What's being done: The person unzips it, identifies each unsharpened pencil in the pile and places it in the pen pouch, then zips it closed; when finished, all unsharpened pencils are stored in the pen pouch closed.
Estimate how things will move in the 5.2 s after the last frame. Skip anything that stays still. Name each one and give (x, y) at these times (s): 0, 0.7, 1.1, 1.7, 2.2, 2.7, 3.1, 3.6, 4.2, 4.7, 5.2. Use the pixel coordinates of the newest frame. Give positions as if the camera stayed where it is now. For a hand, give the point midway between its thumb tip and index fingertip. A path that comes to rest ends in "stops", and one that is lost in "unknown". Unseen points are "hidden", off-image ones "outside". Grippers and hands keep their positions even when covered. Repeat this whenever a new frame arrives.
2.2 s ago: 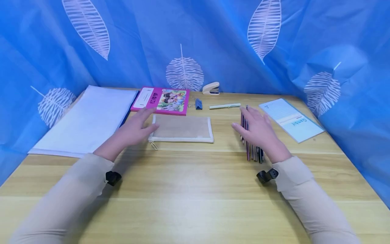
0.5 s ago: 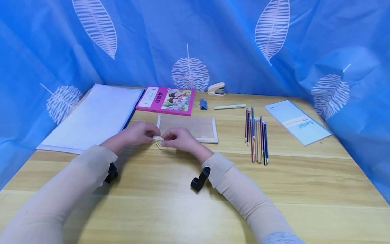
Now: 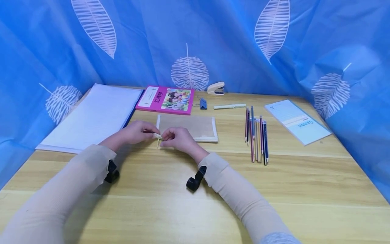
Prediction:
right hand: (159, 142) (158, 140) (161, 136) (161, 134) (167, 135) (176, 135) (181, 135) (189, 136) (194, 136) (200, 136) (207, 137)

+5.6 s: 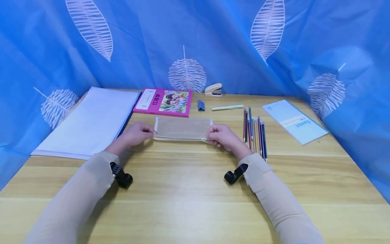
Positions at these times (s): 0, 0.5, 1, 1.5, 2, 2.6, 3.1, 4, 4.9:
left hand: (153, 135) (152, 135) (152, 135) (153, 135) (154, 136) (179, 132) (186, 138) (182, 137) (179, 133)
right hand: (208, 138) (211, 138) (217, 139) (221, 139) (221, 140) (220, 140) (220, 140) (217, 136) (259, 128)

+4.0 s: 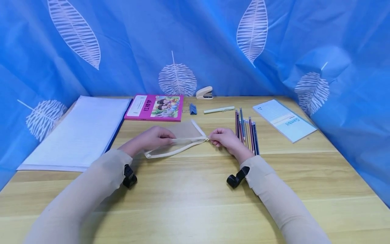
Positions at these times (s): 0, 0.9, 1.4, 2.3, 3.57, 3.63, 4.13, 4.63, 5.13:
dark blue sharpened pencil: (257, 142) (257, 142) (257, 142) (260, 141) (266, 140) stops
black striped unsharpened pencil: (254, 143) (254, 143) (254, 143) (254, 143) (255, 143) (256, 143) (255, 143) (252, 140) (250, 137)
right hand: (209, 138) (249, 128) (259, 138) (260, 137) (256, 140) stops

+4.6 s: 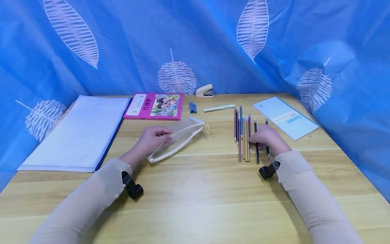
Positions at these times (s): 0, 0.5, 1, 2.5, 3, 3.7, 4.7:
black striped unsharpened pencil: (253, 139) (250, 135) (209, 148) (186, 148) (181, 148) (177, 146) hidden
left hand: (172, 136) (172, 137) (173, 137) (180, 139) stops

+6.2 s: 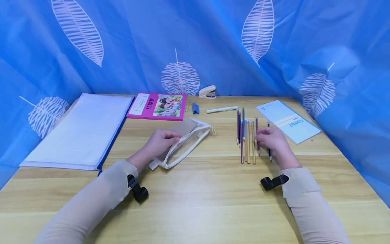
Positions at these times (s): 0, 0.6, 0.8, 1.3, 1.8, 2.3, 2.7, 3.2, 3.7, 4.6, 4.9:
yellow unsharpened pencil: (253, 142) (253, 142) (253, 142) (253, 143) (253, 143) (255, 144) (254, 142) (234, 144) (209, 155) (189, 151) (188, 149)
right hand: (257, 134) (253, 136) (253, 137) (253, 137) (252, 137) (252, 137) (256, 133) (235, 138) (210, 148) (196, 140) (196, 139)

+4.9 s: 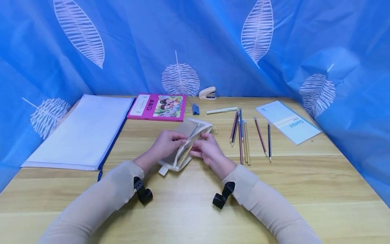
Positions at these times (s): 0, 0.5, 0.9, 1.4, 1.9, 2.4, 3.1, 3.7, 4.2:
right hand: (196, 140) (193, 141) (191, 140) (194, 140) (221, 135) (245, 135) (248, 142) stops

